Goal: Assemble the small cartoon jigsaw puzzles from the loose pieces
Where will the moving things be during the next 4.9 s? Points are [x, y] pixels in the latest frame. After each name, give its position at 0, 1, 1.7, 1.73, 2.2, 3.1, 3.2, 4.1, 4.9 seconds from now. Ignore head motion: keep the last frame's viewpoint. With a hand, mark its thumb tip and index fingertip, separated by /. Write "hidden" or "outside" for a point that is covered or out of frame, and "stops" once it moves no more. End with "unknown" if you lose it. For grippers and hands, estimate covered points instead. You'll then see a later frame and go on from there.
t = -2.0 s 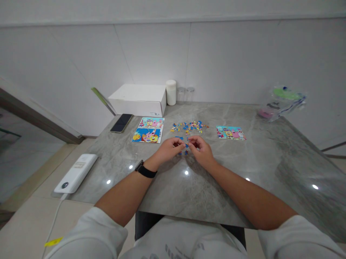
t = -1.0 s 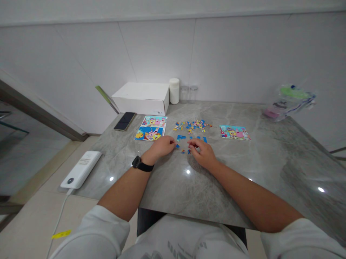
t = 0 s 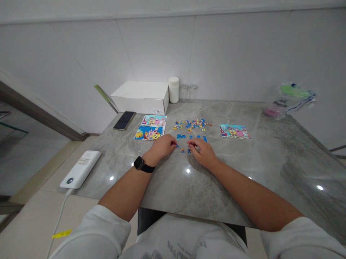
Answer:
left hand: [175, 146]/[176, 145] [175, 144]/[175, 144] [174, 146]/[175, 145] [174, 145]/[175, 144] [175, 144]/[175, 145] [172, 140]/[172, 140] stops
right hand: [191, 146]/[186, 145] [190, 147]/[185, 145] [189, 148]/[185, 147] [189, 148]/[185, 147] [189, 148]/[185, 146] [189, 147]/[185, 146] [189, 147]/[185, 146] [179, 125]/[177, 124] [174, 123]/[175, 123]

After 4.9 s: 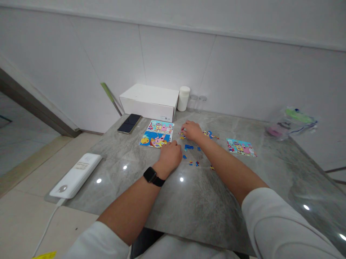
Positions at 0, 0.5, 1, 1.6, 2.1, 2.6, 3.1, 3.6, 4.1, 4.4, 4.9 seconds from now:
yellow puzzle piece: [183, 137] [182, 137] [183, 139] [199, 149] [199, 152] stops
left hand: [181, 151]/[179, 151] [181, 150]/[179, 151] [180, 150]/[179, 150] [190, 150]/[191, 147] [197, 154]/[195, 154] [193, 150]/[192, 151] [188, 144]/[188, 147] [184, 154]/[185, 154] [183, 157]/[184, 157] [181, 155]/[183, 155] [181, 159]/[186, 160]
right hand: [182, 132]/[182, 132] [184, 138]/[182, 137] [185, 139]/[183, 138] [199, 150]/[198, 148] [201, 151]/[200, 151] [197, 155]/[196, 153] stops

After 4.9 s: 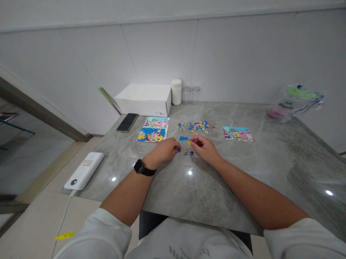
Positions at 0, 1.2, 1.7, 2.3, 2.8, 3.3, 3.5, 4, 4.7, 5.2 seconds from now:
yellow puzzle piece: [190, 142] [189, 142] [189, 143] [187, 148] [181, 151] [179, 151] [176, 149] [179, 152] stops
left hand: [176, 150]/[181, 151] [178, 147]/[178, 147] [181, 143]/[180, 144] [185, 146]/[185, 146] [179, 150]/[179, 149] [176, 148]/[180, 150] [174, 146]/[178, 147] [177, 149]/[179, 149] [175, 146]/[178, 146] [175, 146]/[180, 147]
right hand: [191, 144]/[189, 142] [191, 143]/[189, 142] [191, 143]/[189, 141] [189, 147]/[186, 143] [189, 151]/[187, 149] [187, 154]/[186, 152] [187, 153]/[187, 152] [188, 152]/[187, 151] stops

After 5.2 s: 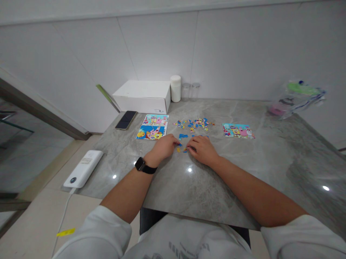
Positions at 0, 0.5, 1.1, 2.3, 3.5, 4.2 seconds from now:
blue puzzle piece: [180, 145] [183, 145] [186, 143] hidden [190, 150] [190, 151]
left hand: [174, 143]/[180, 144] [176, 144]/[183, 145] [178, 144]/[182, 144] [185, 151]/[186, 150] stops

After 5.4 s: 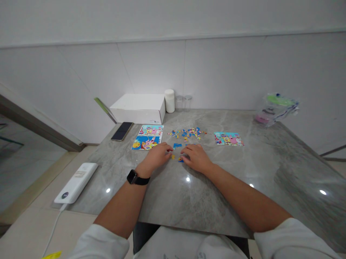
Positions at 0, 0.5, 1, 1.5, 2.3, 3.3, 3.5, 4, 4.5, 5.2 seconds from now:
blue and yellow puzzle piece: hidden hidden hidden hidden hidden [177, 137] [178, 138] [177, 144] [177, 145] [177, 148]
left hand: [170, 154]/[172, 152] [169, 138]/[171, 135] [170, 147]/[172, 145] [169, 148]/[172, 145] [169, 147]/[171, 145] [168, 145]/[171, 144] [168, 145]/[171, 144] [176, 147]/[174, 147] [176, 145]/[174, 148] [175, 148]/[174, 150]
right hand: [182, 158]/[181, 155] [190, 144]/[188, 145] [201, 137]/[199, 138] [199, 139]/[196, 138] [178, 137]/[176, 136] [179, 138]/[177, 137] [181, 138]/[178, 138] [178, 146]/[178, 145] [178, 147]/[177, 143] [179, 149]/[179, 143]

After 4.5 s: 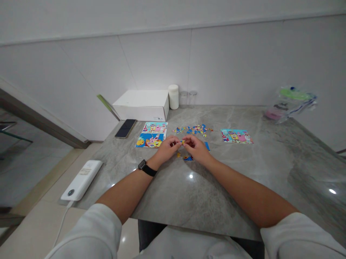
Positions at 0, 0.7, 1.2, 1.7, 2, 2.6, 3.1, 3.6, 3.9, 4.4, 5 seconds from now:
blue and yellow puzzle piece: [183, 142] [182, 146] [175, 151] [178, 157] stops
left hand: [181, 143]/[179, 146] [181, 146]/[179, 148] [174, 150]/[174, 151] [177, 157]/[174, 161] [176, 156]/[175, 159] [177, 156]/[176, 159] [175, 158]/[179, 152] [177, 158]/[179, 154] [177, 157]/[179, 154] [173, 148]/[177, 146] [177, 148]/[180, 146]
right hand: [183, 145]/[183, 141] [184, 147]/[184, 140] [185, 150]/[180, 147] [185, 155]/[179, 156] [185, 155]/[179, 156] [184, 156]/[179, 156] [183, 156]/[179, 156] [184, 155]/[179, 156] [184, 156]/[179, 158] [184, 154]/[179, 155] [186, 149]/[181, 149]

